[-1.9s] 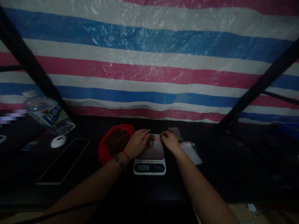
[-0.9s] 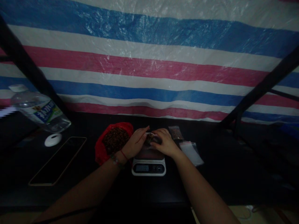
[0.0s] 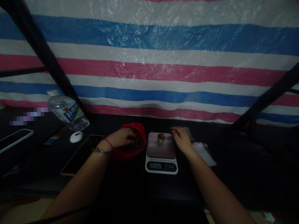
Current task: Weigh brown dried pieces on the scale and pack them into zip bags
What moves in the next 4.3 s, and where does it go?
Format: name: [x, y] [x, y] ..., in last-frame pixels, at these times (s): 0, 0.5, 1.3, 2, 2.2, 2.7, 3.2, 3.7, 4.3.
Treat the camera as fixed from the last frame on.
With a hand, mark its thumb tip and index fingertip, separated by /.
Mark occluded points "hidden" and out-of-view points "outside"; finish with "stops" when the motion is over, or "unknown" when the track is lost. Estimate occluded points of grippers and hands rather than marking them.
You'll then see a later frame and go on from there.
handful of brown dried pieces: hidden hidden hidden hidden [131, 136] [152, 142] [156, 140] [155, 143] [155, 143]
left hand: [134, 142]/[136, 140] [135, 137]/[136, 135] [135, 135]/[137, 134] [133, 140]/[135, 138] [131, 137]/[133, 138] [154, 144]/[154, 145] [159, 145]/[160, 138] [143, 133]/[148, 131] [137, 140]/[139, 138]
right hand: [173, 131]/[170, 130] [172, 132]/[169, 130] [171, 133]/[169, 134] [172, 131]/[173, 138] stops

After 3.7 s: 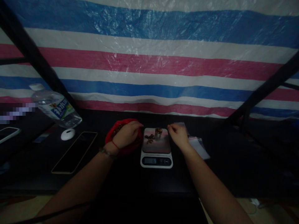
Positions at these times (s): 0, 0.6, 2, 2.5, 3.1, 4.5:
left hand: [137, 129]/[144, 127] [132, 136]/[134, 134] [152, 140]/[156, 137] [147, 136]/[150, 134] [143, 137]/[148, 135] [137, 137]/[141, 139]

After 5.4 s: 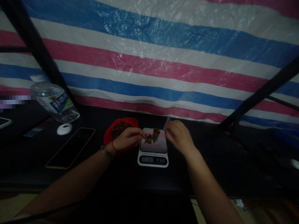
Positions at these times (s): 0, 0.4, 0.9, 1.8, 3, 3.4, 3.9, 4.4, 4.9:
clear zip bag: [169, 124] [142, 134] [145, 120] [143, 136] [143, 137] [142, 138] [142, 139] [141, 139] [144, 135]
left hand: [143, 137]/[143, 140] [141, 132]/[140, 137] [142, 129]/[142, 131] [145, 139]/[143, 142] [144, 144]/[145, 135] [143, 146]/[148, 131] [146, 150]/[150, 130] [145, 149]/[147, 133] [147, 143]/[147, 129]
right hand: [166, 131]/[164, 130] [142, 142]/[140, 142] [143, 138]/[140, 131] [147, 138]/[144, 140] [145, 139]/[143, 134] [145, 140]/[143, 136] [144, 141]/[141, 136] [146, 139]/[145, 137] [156, 137]/[157, 126]

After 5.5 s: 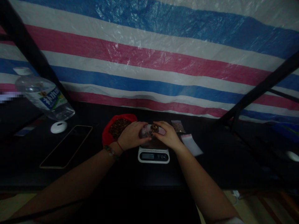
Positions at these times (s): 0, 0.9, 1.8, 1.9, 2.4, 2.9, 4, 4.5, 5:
small clear plastic cup: [155, 129] [154, 129] [170, 125] stops
clear zip bag: [146, 131] [147, 132] [140, 125] [140, 125] [139, 125] [140, 125] [146, 135] stops
left hand: [151, 139]/[149, 125] [153, 140]/[150, 126] [145, 129]/[143, 120] [144, 128]/[142, 120] [144, 128]/[142, 121] [145, 129]/[143, 122] [151, 143]/[150, 131] [152, 143]/[150, 132] [152, 142]/[151, 135]
right hand: [154, 134]/[153, 123] [154, 134]/[156, 117] [169, 127]/[169, 121] [169, 126]/[168, 118] [145, 140]/[141, 135] [151, 139]/[148, 131] [155, 137]/[151, 137] [152, 133]/[149, 133] [147, 134]/[146, 136]

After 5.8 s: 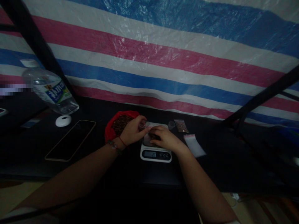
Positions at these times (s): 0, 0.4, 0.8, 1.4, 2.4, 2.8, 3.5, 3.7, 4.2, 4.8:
clear zip bag: [144, 125] [145, 126] [149, 130] [145, 126] [144, 125] [151, 132] [151, 132] [152, 131] [154, 127] [156, 130]
left hand: [150, 128]/[147, 121] [151, 130]/[148, 123] [154, 137]/[152, 125] [152, 130]/[149, 122] [150, 128]/[148, 122] [155, 139]/[154, 127] [154, 138]/[154, 127] [155, 141]/[153, 120] [155, 136]/[156, 128] [155, 135]/[156, 132]
right hand: [150, 142]/[148, 135] [154, 135]/[151, 134] [156, 129]/[152, 126] [156, 128]/[152, 123] [158, 136]/[153, 136] [156, 131]/[153, 131] [149, 137]/[147, 135] [158, 130]/[155, 131] [156, 129]/[156, 123] [159, 127]/[157, 128]

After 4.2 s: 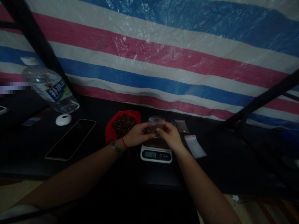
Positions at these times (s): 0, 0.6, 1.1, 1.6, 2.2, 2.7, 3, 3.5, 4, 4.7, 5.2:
small clear plastic cup: [172, 125] [172, 125] [172, 125] [172, 125] [172, 125] [172, 125] [172, 125] [172, 125] [172, 125] [174, 123] [161, 130]
clear zip bag: [155, 128] [157, 130] [154, 134] [155, 136] [155, 139] [154, 140] [155, 138] [154, 128] [192, 119] [190, 125] [190, 125]
left hand: [155, 136]/[157, 128] [156, 135]/[157, 132] [152, 127]/[150, 128] [154, 128]/[152, 129] [155, 130]/[153, 133] [155, 131]/[152, 133] [154, 129]/[152, 131] [147, 122]/[147, 123] [131, 117]/[130, 120] [124, 134]/[126, 126] [129, 129]/[129, 127]
right hand: [157, 129]/[157, 123] [160, 127]/[158, 128] [158, 127]/[157, 127] [159, 127]/[158, 127] [156, 130]/[155, 131] [155, 130]/[155, 133] [161, 126]/[157, 130] [156, 130]/[153, 128] [198, 117]/[199, 116] [172, 124]/[172, 118] [159, 133]/[159, 121]

